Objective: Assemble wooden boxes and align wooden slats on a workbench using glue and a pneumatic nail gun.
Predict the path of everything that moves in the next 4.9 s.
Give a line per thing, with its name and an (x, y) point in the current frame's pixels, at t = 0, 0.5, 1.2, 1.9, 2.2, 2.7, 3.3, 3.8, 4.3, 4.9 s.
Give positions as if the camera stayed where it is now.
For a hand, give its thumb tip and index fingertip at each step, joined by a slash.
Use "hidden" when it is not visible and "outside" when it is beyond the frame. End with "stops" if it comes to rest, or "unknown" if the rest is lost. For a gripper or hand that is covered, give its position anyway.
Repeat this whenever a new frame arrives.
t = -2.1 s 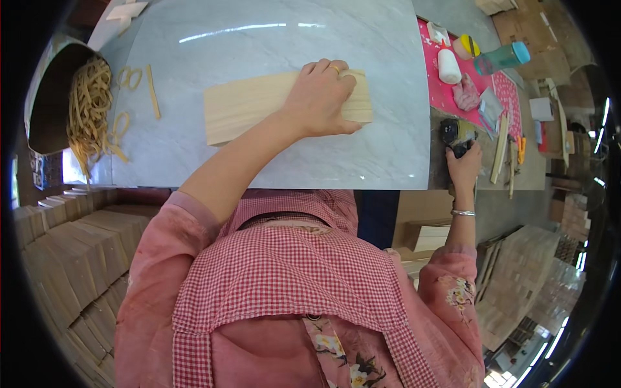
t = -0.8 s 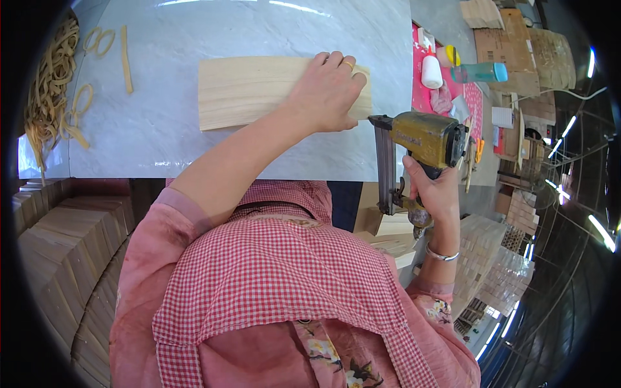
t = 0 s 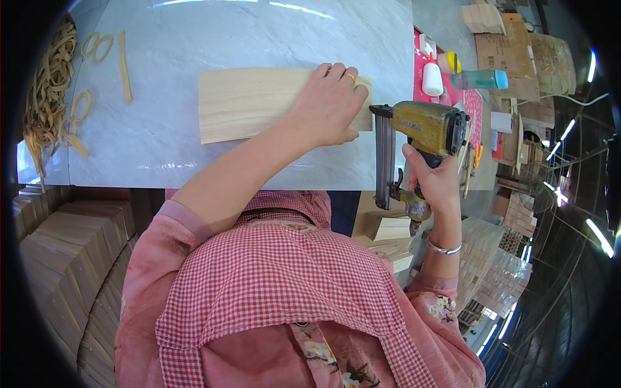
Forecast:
wooden box: (283, 103) (284, 103) (283, 104) (298, 99) (309, 94) (313, 90) (287, 97) (282, 95) (241, 92) (241, 92)
yellow pneumatic nail gun: (425, 130) (423, 94) (423, 74) (426, 119) (417, 124) (413, 130) (355, 141) (354, 141) (342, 99) (345, 58)
left hand: (351, 126)/(352, 95) (352, 128)/(351, 94) (353, 127)/(352, 94) (248, 122)/(258, 78) (276, 113)/(281, 72) (278, 118)/(281, 75) (263, 127)/(267, 74) (266, 128)/(270, 68) (240, 118)/(230, 53) (196, 124)/(177, 75)
right hand: (408, 149)/(410, 154) (409, 115)/(412, 120) (415, 98)/(420, 100) (415, 140)/(420, 141) (403, 149)/(409, 147) (394, 154)/(400, 150) (340, 176)/(347, 157) (330, 177)/(341, 169) (319, 140)/(334, 133) (331, 102)/(347, 90)

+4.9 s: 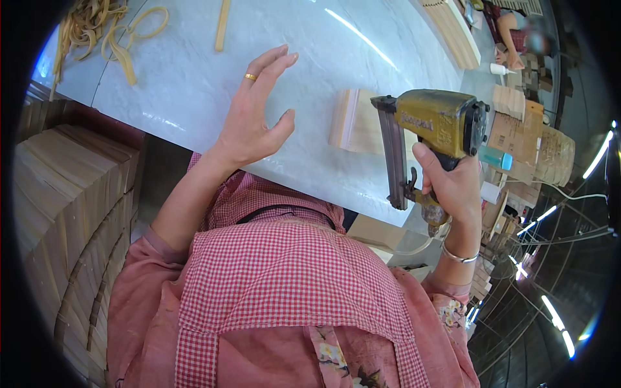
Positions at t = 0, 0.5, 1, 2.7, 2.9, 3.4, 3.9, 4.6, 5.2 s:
wooden box: (376, 124) (376, 124) (398, 128) (302, 59) (302, 59) (304, 24) hidden hidden hidden
yellow pneumatic nail gun: (436, 124) (440, 110) (475, 136) (436, 196) (436, 193) hidden hidden hidden hidden
right hand: (415, 152)/(423, 145) (417, 136)/(423, 139) (450, 148)/(451, 153) (423, 207)/(437, 203) (425, 199)/(436, 198) (363, 131)/(371, 118) (352, 118)/(354, 109) (353, 137)/(359, 124) (440, 39)/(457, 26)

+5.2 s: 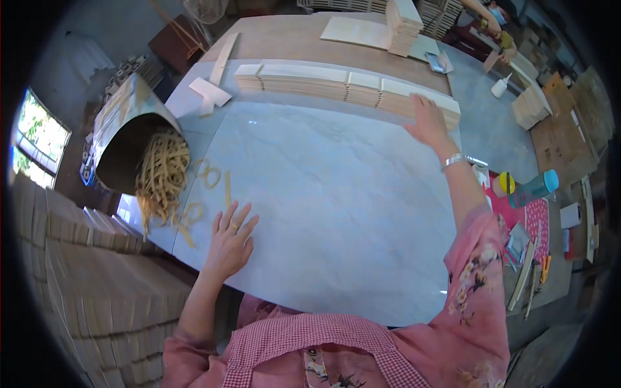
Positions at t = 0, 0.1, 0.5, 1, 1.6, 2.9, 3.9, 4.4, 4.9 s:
bunch of grooved wooden slats: (344, 78) (344, 78) (346, 80) (337, 106) (333, 248) (331, 215) (341, 205) (344, 215) (345, 223)
straight tan rubber strip: (228, 187) (227, 185) (194, 182) hidden hidden hidden hidden hidden hidden
left hand: (242, 237)/(247, 217) (234, 221)/(236, 204) (186, 201)/(185, 187) (273, 109)/(283, 121) (285, 246)/(290, 237) (236, 209)/(254, 175) (233, 197)/(241, 173) (236, 227)/(243, 202) (238, 250)/(237, 223)
right hand: (409, 123)/(412, 99) (407, 110)/(409, 85) (403, 107)/(401, 89) (396, 154)/(404, 136) (412, 286)/(418, 263) (404, 255)/(410, 229) (423, 232)/(426, 211) (419, 265)/(425, 243) (410, 282)/(421, 262)

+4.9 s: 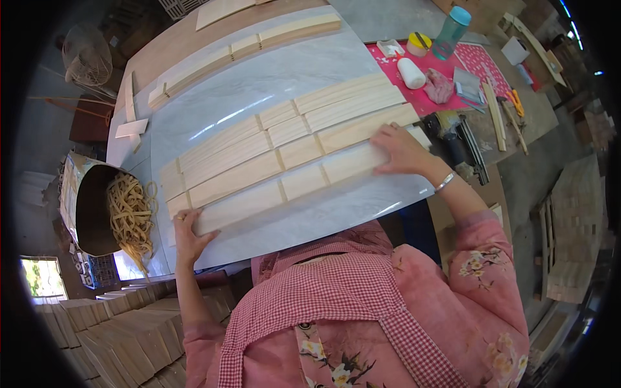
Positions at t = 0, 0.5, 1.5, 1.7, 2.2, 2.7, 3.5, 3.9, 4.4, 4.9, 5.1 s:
left hand: (217, 234)/(203, 211) (226, 254)/(209, 234) (193, 232)/(174, 229) (191, 235)/(173, 232) (187, 213)/(174, 210) (184, 217)/(171, 214) (177, 186)/(164, 187) (176, 174)/(163, 177) (178, 175)/(168, 176) (195, 176)/(176, 166) (280, 215)/(265, 176)
right hand: (379, 170)/(376, 145) (393, 192)/(395, 171) (421, 138)/(426, 136) (420, 138)/(424, 140) (417, 114)/(421, 113) (414, 119)/(417, 120) (399, 96)/(405, 92) (388, 90)/(392, 84) (389, 89)/(396, 84) (379, 91)/(385, 89) (326, 104)/(327, 86)

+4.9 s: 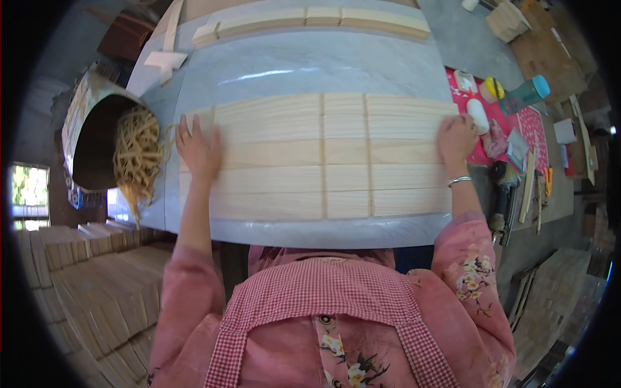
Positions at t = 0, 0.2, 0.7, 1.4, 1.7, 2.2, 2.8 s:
bunch of grooved wooden slats: (323, 153) (329, 152) (330, 124) (329, 116) stops
white glue bottle with red nozzle: (477, 115) (477, 115) (477, 115) (472, 113) (488, 116) (474, 103) (476, 112)
left hand: (222, 135)/(204, 118) (304, 210)/(304, 165) (315, 192)/(316, 148) (310, 177)/(312, 136) (324, 157)/(326, 120) (390, 116)/(384, 84) unknown
right hand: (441, 119)/(446, 119) (388, 111)/(396, 94) (355, 87)/(362, 75) (467, 116)/(483, 118) (482, 113)/(494, 120) (482, 98)/(479, 109) (482, 107)/(481, 116)

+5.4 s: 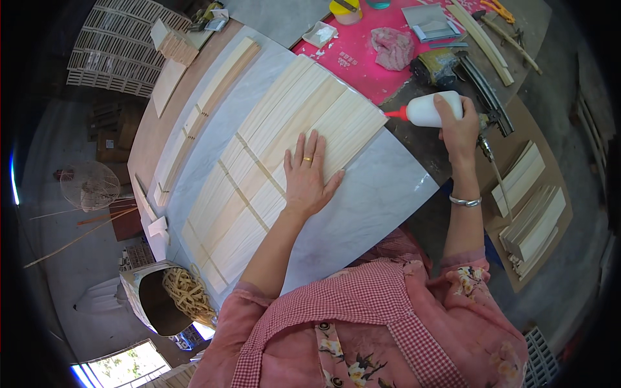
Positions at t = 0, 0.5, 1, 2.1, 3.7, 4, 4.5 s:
white glue bottle with red nozzle: (432, 110) (413, 94) (403, 84) (265, 118) (249, 150) (271, 175) (304, 213)
right hand: (438, 99)/(447, 103) (415, 85)/(431, 86) (404, 76)/(422, 79) (258, 115)/(281, 102) (240, 150)/(260, 134) (264, 174)/(282, 157) (294, 211)/(308, 194)

